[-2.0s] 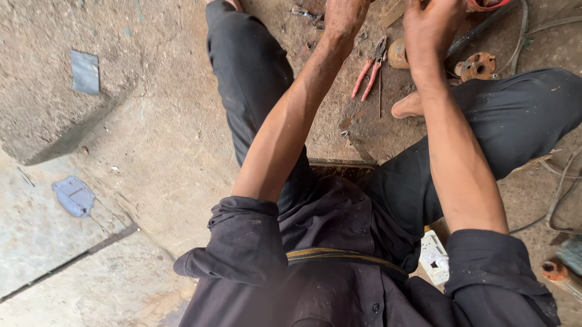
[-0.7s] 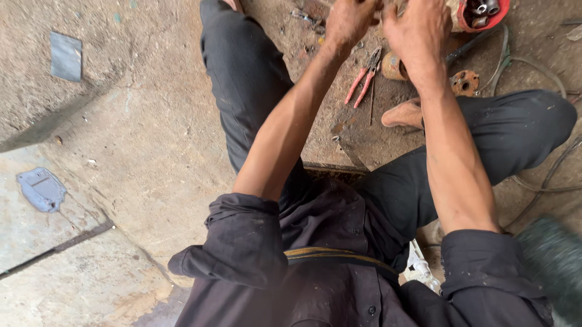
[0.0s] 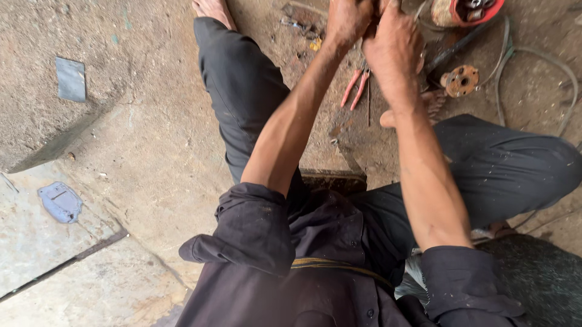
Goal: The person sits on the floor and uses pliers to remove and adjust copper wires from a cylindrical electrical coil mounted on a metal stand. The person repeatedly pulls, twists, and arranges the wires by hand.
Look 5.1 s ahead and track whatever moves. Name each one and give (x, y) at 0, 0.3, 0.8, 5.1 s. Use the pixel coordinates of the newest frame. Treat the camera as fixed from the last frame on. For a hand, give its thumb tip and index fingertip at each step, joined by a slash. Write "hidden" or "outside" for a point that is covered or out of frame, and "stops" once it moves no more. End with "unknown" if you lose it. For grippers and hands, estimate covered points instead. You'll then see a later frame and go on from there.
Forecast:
left hand: outside/(371, 2) outside/(371, 3) outside (389, 18)/(384, 22)
right hand: (377, 33)/(388, 6) (375, 23)/(385, 1) (396, 9)/outside (407, 11)/(408, 27)

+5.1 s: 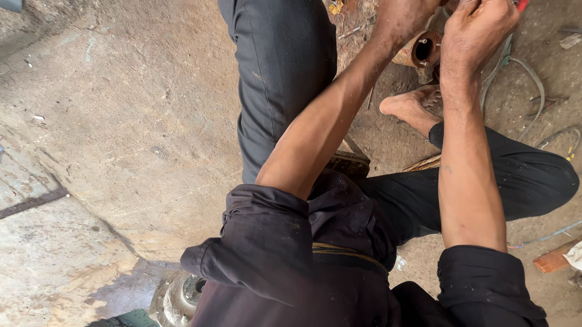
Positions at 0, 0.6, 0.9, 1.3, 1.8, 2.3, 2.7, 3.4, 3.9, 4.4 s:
right hand: outside/(475, 11) outside outside (436, 5)/outside outside outside outside (377, 56)/(388, 47) (402, 36)/(442, 1) (378, 51)/(381, 46)

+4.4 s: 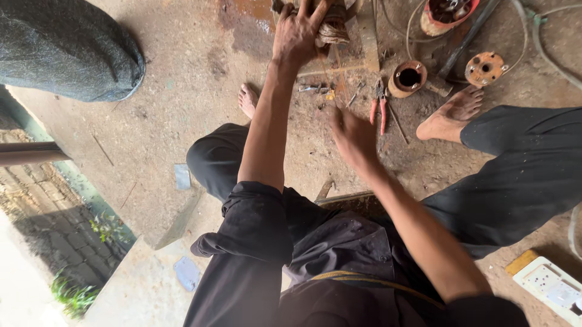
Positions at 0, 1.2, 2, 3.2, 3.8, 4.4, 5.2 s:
bunch of copper wire strands: hidden hidden hidden (345, 50) (347, 65) (357, 73) (360, 85)
left hand: (328, 57)/outside (369, 146)/(373, 127) (334, 94)/(336, 106) (343, 46)/(344, 59) (349, 50)/(342, 47) (366, 55)/(363, 55) (366, 54)/(365, 53)
right hand: (333, 125)/(338, 120) (383, 155)/(386, 158) (353, 74)/(352, 62) (342, 79)/(349, 65) (334, 98)/(344, 75) (349, 92)/(350, 94) (380, 131)/(379, 124)

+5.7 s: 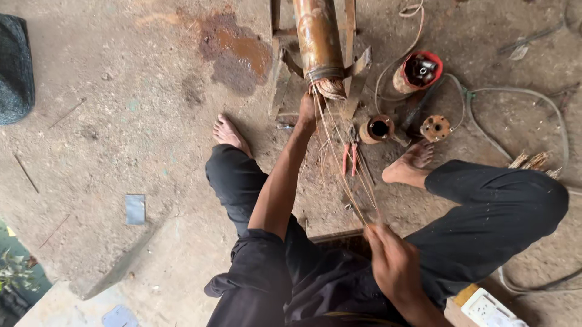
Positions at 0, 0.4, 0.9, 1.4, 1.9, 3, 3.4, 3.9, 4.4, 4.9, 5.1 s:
bunch of copper wire strands: (350, 173) (420, 197) (338, 146) (331, 133) (335, 133) (341, 151) (330, 143) (302, 148) (306, 143) (303, 154) (309, 151)
left hand: (326, 94)/(325, 92) (314, 102)/(311, 115) (304, 118)/(313, 128) (323, 122)/(332, 135) (329, 133)/(331, 147) (342, 148)/(335, 145) (335, 143)/(336, 124) (324, 137)/(317, 148) (312, 111)/(309, 112) (315, 107)/(316, 105) (316, 107)/(317, 107)
right hand: (371, 233)/(371, 226) (493, 274)/(490, 267) (385, 173)/(364, 172) (345, 141)/(332, 136) (361, 140)/(359, 129) (350, 157)/(345, 151) (335, 153)/(333, 146) (335, 123)/(334, 114) (325, 104)/(325, 99) (322, 107)/(329, 113) (321, 104)/(324, 109)

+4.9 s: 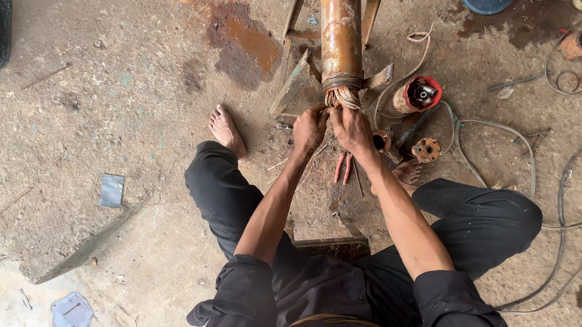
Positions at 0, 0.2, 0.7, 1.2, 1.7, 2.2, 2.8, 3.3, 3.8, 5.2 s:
bunch of copper wire strands: (307, 154) (313, 152) (329, 106) (337, 132) (351, 155) (430, 211) (355, 154) (325, 145) (311, 161) (328, 127)
left hand: (328, 109)/(328, 107) (327, 109)/(327, 109) (329, 102)/(325, 94) (324, 99)/(325, 97) (331, 98)/(328, 91) (331, 101)/(328, 100) (354, 139)/(363, 145) (345, 128)/(353, 137) (382, 128)/(378, 140) (368, 117)/(364, 132)
right hand: (335, 110)/(338, 116) (335, 108)/(335, 112) (336, 109)/(335, 108) (343, 157)/(339, 164) (365, 212)/(363, 219) (508, 278)/(501, 276) (356, 169)/(351, 167) (363, 115)/(365, 97) outside outside

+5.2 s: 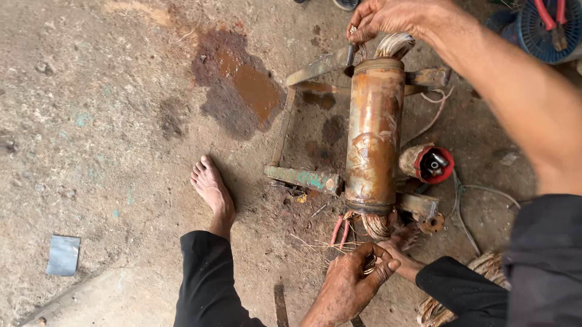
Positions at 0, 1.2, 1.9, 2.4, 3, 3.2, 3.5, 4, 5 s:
bunch of copper wire strands: (341, 250) (326, 263) (324, 259) (328, 260) (310, 265) (300, 251) (315, 234) (306, 249) (298, 243)
left hand: (396, 263)/(384, 264) (390, 283)/(379, 282) (386, 282)/(376, 281) (380, 285)/(371, 288) (370, 276)/(366, 261) (362, 257)/(355, 236) (354, 256)/(348, 245) (324, 209)/(324, 197) (330, 210)/(328, 196)
right hand: (355, 41)/(352, 32) (376, 83)/(376, 87) (381, 81)/(378, 84) (381, 81)/(380, 87) (396, 36)/(392, 45) outside/(488, 18) (397, 244)/(405, 237) (341, 213)/(345, 199) (342, 205)/(343, 195)

